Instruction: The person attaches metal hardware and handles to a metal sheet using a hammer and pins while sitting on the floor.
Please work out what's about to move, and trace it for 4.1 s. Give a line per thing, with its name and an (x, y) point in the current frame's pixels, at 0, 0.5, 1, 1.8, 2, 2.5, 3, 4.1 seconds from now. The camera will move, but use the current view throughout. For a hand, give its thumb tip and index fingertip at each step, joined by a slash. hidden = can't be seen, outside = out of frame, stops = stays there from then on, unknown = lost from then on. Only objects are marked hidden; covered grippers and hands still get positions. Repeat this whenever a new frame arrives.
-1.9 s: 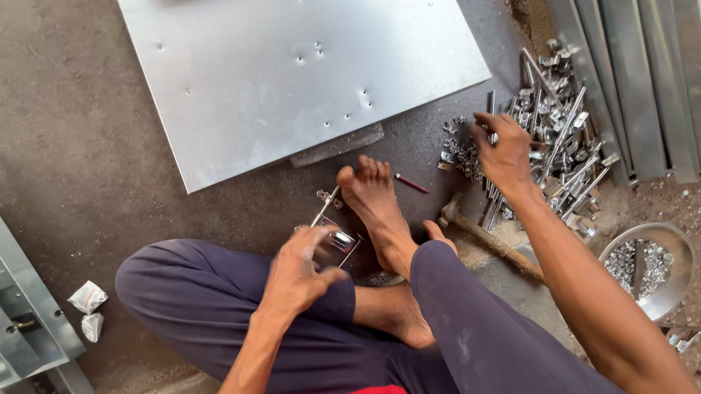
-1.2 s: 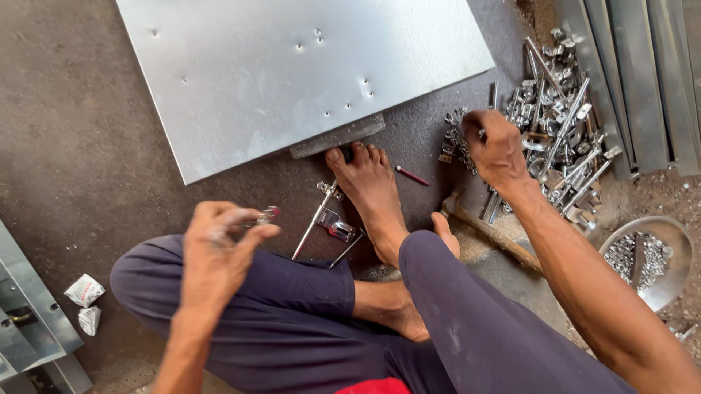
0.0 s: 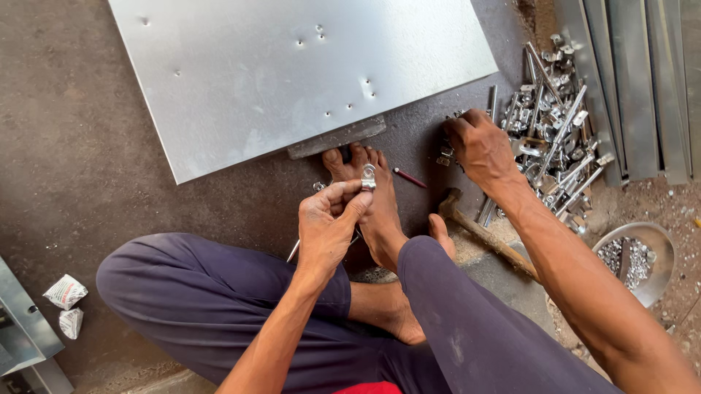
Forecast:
rectangular sheet-metal door panel: (299, 55) (299, 55) (299, 55) (299, 55) (299, 55) (299, 50) (332, 26) (240, 33)
small chrome guide bracket: (368, 178) (350, 155) (369, 171) (343, 103) (337, 111) hidden hidden hidden
left hand: (367, 198)/(366, 184) (357, 177)/(355, 159) (360, 187)/(364, 173) (331, 104)/(324, 100) (324, 100)/(318, 94) (225, 159)/(230, 144) (371, 119)/(392, 85) (269, 111)/(272, 118)
right hand: (453, 130)/(449, 122) (368, 173)/(361, 166) (381, 164)/(377, 156) (350, 96)/(345, 76) (355, 130)/(338, 96) (341, 128)/(354, 112) (369, 73)/(371, 65) (392, 72)/(378, 72)

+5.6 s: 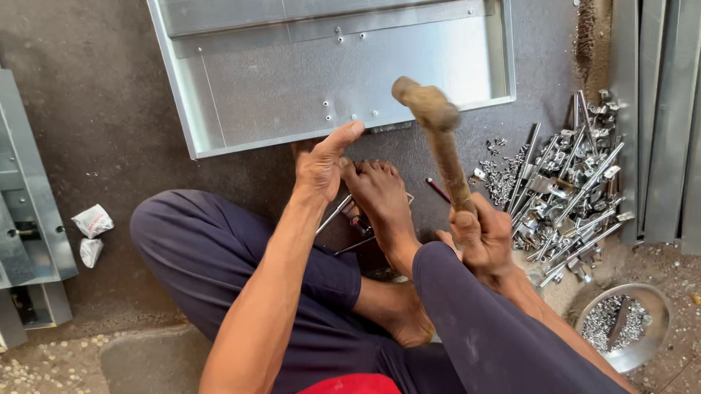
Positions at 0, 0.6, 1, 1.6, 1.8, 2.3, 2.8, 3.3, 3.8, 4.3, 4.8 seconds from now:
rectangular sheet-metal door panel: (334, 46) (340, 47) (371, 36) (416, 25) (414, 28) (416, 23) (408, 15) outside stops
wooden-handled hammer: (447, 164) (595, 256) (560, 53) (528, 136) (556, 128) (605, 125) (571, 224) outside stops
small chrome latch catch: hidden hidden hidden hidden hidden hidden hidden (487, 171) (461, 162) (473, 157) (466, 169)
left hand: (355, 134)/(350, 122) (360, 139)/(342, 119) (344, 114)/(351, 120) (385, 118)/(352, 86) (383, 118)/(350, 91) (388, 120)/(344, 85) (397, 127)/(384, 137) (480, 176)/(485, 169) (460, 172)/(452, 156) (461, 168)/(462, 164) (456, 169)/(461, 162)
right hand: (453, 213)/(450, 216) (451, 190)/(453, 198) (461, 138)/(492, 136) (473, 192)/(460, 195) (475, 193)/(465, 188) (487, 192)/(485, 208) (512, 263)/(521, 264) (533, 182)/(539, 171) (516, 165)/(519, 159) (480, 176)/(487, 169) (475, 175)/(475, 164)

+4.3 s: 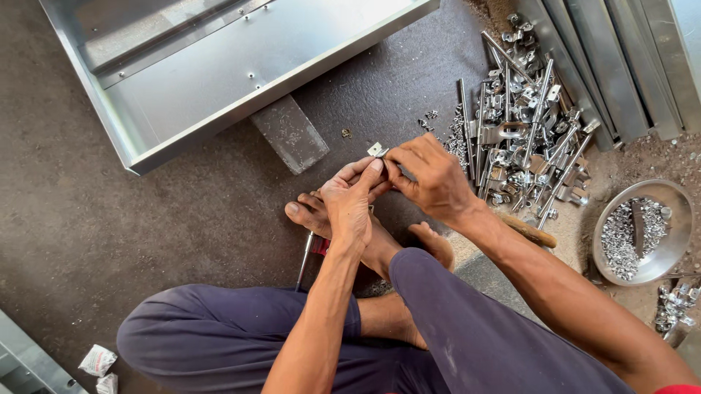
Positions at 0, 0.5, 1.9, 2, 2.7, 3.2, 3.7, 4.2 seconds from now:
rectangular sheet-metal door panel: (230, 38) (230, 38) (172, 43) (173, 44) (241, 103) (258, 79) (254, 106) (263, 101)
wooden-handled hammer: (515, 224) (515, 224) hidden hidden hidden hidden hidden (459, 215)
small chrome latch catch: (377, 150) (373, 166) (143, 2) outside hidden hidden hidden hidden
left hand: (373, 164)/(376, 159) (364, 170)/(366, 160) outside outside (261, 173)/(256, 143) (254, 151)/(262, 142) (313, 203)/(312, 190) (305, 201)/(298, 183)
right hand: (388, 167)/(391, 157) (384, 167)/(380, 157) (152, 11)/outside (152, 10)/outside (288, 121)/(279, 134) (300, 129)/(303, 132) (370, 166)/(379, 157) (489, 246)/(507, 226)

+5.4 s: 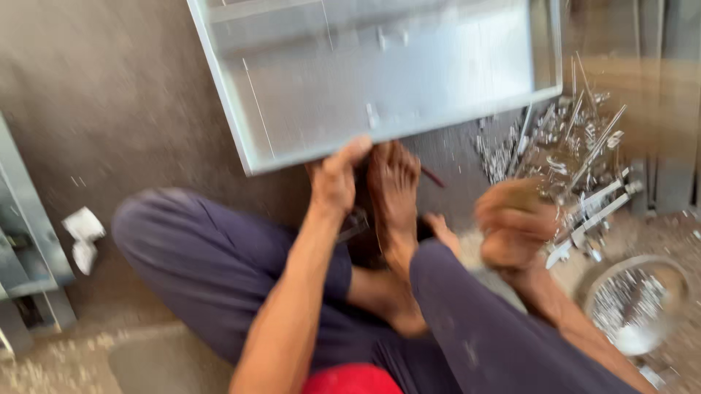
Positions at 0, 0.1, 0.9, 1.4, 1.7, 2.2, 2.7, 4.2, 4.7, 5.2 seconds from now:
rectangular sheet-metal door panel: (378, 53) (381, 59) outside (410, 12) (411, 10) (408, 14) (413, 16) outside (372, 5) outside
wooden-handled hammer: (597, 142) (614, 259) (508, 158) (492, 166) (485, 170) (477, 174) (457, 152) (471, 166) (486, 176) (500, 185)
chrome sliding bolt latch: (365, 213) (365, 213) (365, 213) (365, 213) (365, 213) (365, 213) (365, 213) (365, 213) (365, 213) (288, 165)
small chrome guide bracket: hidden hidden hidden hidden hidden hidden hidden (435, 8) outside outside
left hand: (363, 142)/(346, 118) (364, 144)/(350, 123) (399, 35)/(409, 40) (367, 90)/(365, 96) (323, 118)/(328, 124) (317, 83)/(295, 91) (315, 96)/(285, 83) (361, 13)/outside (197, 35)/(260, 66) (293, 161)/(300, 142)
right hand: (489, 210)/(480, 206) (484, 220)/(476, 212) (391, 84)/(396, 60) (407, 116)/(416, 86) (404, 109)/(401, 92) (494, 211)/(516, 196) (398, 167)/(402, 161) (482, 200)/(491, 183) (456, 160)/(428, 150) (493, 90)/(457, 99)

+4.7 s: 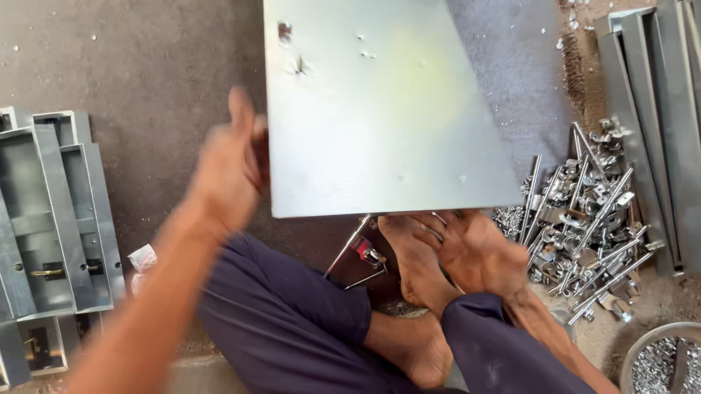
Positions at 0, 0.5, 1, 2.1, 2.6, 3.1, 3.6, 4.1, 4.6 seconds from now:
rectangular sheet-metal door panel: (378, 93) (407, 78) (385, 128) (385, 128) (385, 128) (385, 128) (385, 128) (385, 128) (374, 127)
wooden-handled hammer: (475, 224) (485, 229) (497, 235) stops
chrome sliding bolt latch: (352, 245) (308, 216) (282, 178) (372, 120) (359, 116) (360, 112) (359, 123) (356, 125) (335, 128)
small chrome guide bracket: (285, 33) (294, 40) (314, 126) (314, 126) hidden hidden hidden hidden (306, 136)
small chrome latch catch: (298, 67) (309, 64) (321, 160) hidden hidden hidden hidden hidden (329, 170)
left hand: (244, 119)/(288, 138) (310, 213)/(318, 196) (279, 171)/(274, 163) (395, 114)/(394, 112) (377, 117)/(368, 111) (374, 115)/(370, 103) (372, 117)/(374, 108) (371, 118)/(373, 111) (309, 143)/(297, 133)
right hand: (446, 214)/(423, 205) (470, 158)/(443, 164) (518, 189)/(519, 189) (516, 163)/(521, 163) (382, 94)/(386, 95) (382, 79)/(385, 77) (384, 122)/(382, 125) (380, 121)/(386, 124) (376, 122)/(369, 110)

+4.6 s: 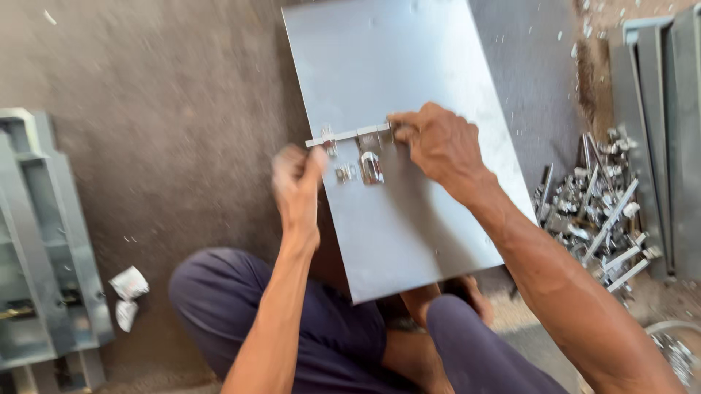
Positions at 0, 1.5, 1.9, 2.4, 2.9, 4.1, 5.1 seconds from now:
rectangular sheet-metal door panel: (405, 137) (402, 138) (372, 90) (366, 68) (375, 134) (371, 125) (383, 131)
wooden-handled hammer: (534, 263) (534, 263) (534, 263) (534, 263) (510, 245) (486, 180) (478, 203)
gray metal anvil block: hidden hidden (417, 192) (405, 157) hidden hidden hidden
chrome sliding bolt latch: (361, 135) (446, 217) (419, 167) (400, 123) (410, 247) (412, 236) (415, 244)
left hand: (335, 151)/(319, 138) (355, 177)/(374, 167) (331, 129)/(358, 108) (314, 92)/(351, 67) (340, 183)/(369, 164) (342, 169)/(371, 152) (347, 172)/(376, 157)
right hand: (405, 129)/(398, 115) (467, 173)/(411, 159) (415, 205)/(439, 161) (386, 125)/(415, 112) (492, 240)/(518, 222) (485, 234)/(493, 252) (495, 249)/(491, 244)

